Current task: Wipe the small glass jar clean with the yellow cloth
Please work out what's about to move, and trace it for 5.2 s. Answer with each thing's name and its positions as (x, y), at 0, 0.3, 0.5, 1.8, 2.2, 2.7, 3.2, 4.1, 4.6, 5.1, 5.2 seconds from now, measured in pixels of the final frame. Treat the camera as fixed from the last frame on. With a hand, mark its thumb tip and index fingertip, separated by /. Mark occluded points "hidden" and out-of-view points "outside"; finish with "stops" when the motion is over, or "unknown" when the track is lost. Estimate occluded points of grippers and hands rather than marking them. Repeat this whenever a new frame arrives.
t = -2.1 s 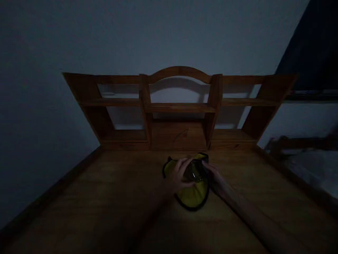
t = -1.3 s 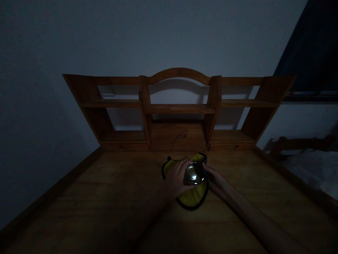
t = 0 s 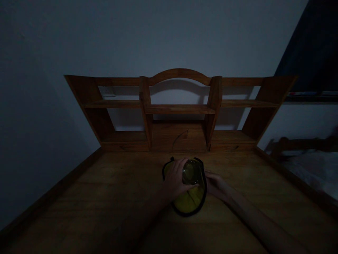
small glass jar: (191, 172) (190, 172) (190, 171) (185, 169) (186, 168) (188, 169) (187, 172) (188, 171) (186, 170) stops
yellow cloth with black trim: (189, 192) (189, 195) (194, 196) (196, 180) (198, 181) (202, 176) (196, 177) (195, 175) (194, 176) stops
left hand: (197, 185)/(188, 159) (198, 185)/(187, 159) (198, 184)/(186, 158) (189, 176)/(184, 159) (189, 176)/(184, 158) (191, 177)/(185, 159) (190, 178)/(188, 161) (191, 178)/(189, 160) (189, 176)/(186, 158) (188, 172)/(185, 157) (187, 172)/(185, 158)
right hand: (202, 174)/(195, 171) (201, 171)/(197, 172) (201, 167)/(199, 173) (198, 181)/(196, 163) (203, 169)/(207, 159) (211, 160)/(207, 155) (196, 183)/(186, 172) (198, 183)/(191, 175) (194, 183)/(186, 166) (194, 185)/(186, 173) (194, 185)/(185, 174)

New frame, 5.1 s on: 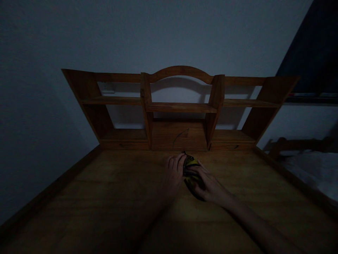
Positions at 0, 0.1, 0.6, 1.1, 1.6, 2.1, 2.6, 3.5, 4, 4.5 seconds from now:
yellow cloth with black trim: (193, 175) (194, 175) (194, 175) (195, 179) (193, 177) (194, 177) (194, 177) (197, 180) stops
left hand: (189, 170)/(187, 156) (188, 170)/(186, 156) (186, 172)/(189, 158) (186, 170)/(187, 157) (182, 168)/(186, 157) (185, 169)/(188, 157) (185, 170)/(188, 157) (185, 169)/(189, 158) (188, 170)/(190, 158) (186, 171)/(190, 158)
right hand: (196, 184)/(188, 172) (195, 184)/(187, 172) (197, 183)/(185, 171) (195, 188)/(189, 169) (195, 187)/(184, 171) (196, 188)/(184, 172) (195, 186)/(184, 172) (193, 180)/(186, 170) (193, 177)/(187, 169) (193, 188)/(188, 169)

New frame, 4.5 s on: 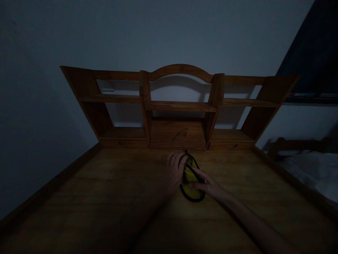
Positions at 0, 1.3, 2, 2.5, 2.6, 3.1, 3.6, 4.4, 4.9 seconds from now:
small glass jar: (187, 164) (186, 166) (187, 165) (185, 165) (186, 166) (189, 164) (178, 158) (189, 166) (184, 162)
left hand: (184, 170)/(188, 156) (189, 173)/(189, 157) (184, 171)/(188, 155) (182, 169)/(190, 156) (183, 169)/(192, 158) (185, 168)/(196, 159) (184, 164)/(174, 149) (192, 177)/(186, 155) (187, 170)/(181, 152)
right hand: (190, 186)/(187, 167) (194, 186)/(183, 169) (195, 177)/(184, 168) (196, 176)/(188, 170) (196, 179)/(188, 171) (204, 178)/(196, 168) (205, 168)/(197, 158) stops

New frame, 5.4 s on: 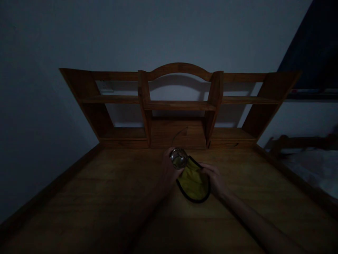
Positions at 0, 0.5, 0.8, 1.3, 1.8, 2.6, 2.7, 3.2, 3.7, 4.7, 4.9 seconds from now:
small glass jar: (178, 159) (181, 160) (183, 162) (185, 166) stops
yellow cloth with black trim: (194, 180) (199, 173) (197, 177) (195, 177) (194, 179) (195, 178) (195, 178) (195, 178) (193, 175) stops
left hand: (185, 164)/(174, 149) (184, 167)/(176, 151) (184, 168)/(180, 152) (188, 173)/(188, 156) (185, 171)/(188, 157) (185, 170)/(190, 158) (184, 170)/(190, 158) (185, 170)/(190, 158) (188, 172)/(189, 157) stops
right hand: (201, 171)/(194, 165) (209, 159)/(204, 152) (199, 169)/(194, 159) (193, 180)/(181, 166) (197, 181)/(181, 167) (194, 180)/(181, 172) (194, 180)/(181, 172) (191, 180)/(182, 176) (187, 184)/(183, 165) (190, 179)/(184, 164) (190, 179)/(184, 164)

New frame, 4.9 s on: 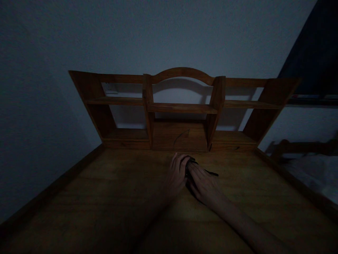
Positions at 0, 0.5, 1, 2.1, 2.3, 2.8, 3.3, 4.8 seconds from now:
right hand: (192, 182)/(187, 166) (193, 181)/(187, 167) (191, 182)/(187, 172) (192, 184)/(186, 178) (192, 184)/(186, 177) (192, 183)/(186, 177) (191, 183)/(186, 177) (193, 183)/(187, 173)

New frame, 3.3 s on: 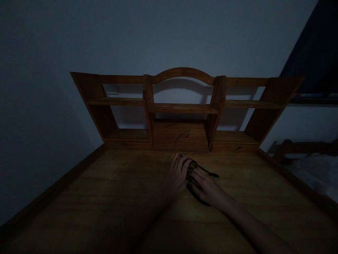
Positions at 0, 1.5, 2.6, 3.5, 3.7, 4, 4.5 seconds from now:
small glass jar: (190, 169) (188, 167) (184, 163) (180, 160) (179, 159) (185, 164) (183, 162)
yellow cloth with black trim: (196, 179) (197, 182) (195, 183) (199, 170) (199, 178) (194, 186) (194, 187)
left hand: (189, 175)/(192, 161) (189, 174)/(190, 158) (186, 168)/(181, 154) unknown
right hand: (192, 184)/(186, 177) (193, 183)/(187, 174) (199, 169)/(198, 162) (212, 150)/(209, 151) (203, 158)/(198, 157) (195, 158)/(187, 158) (205, 158)/(192, 162)

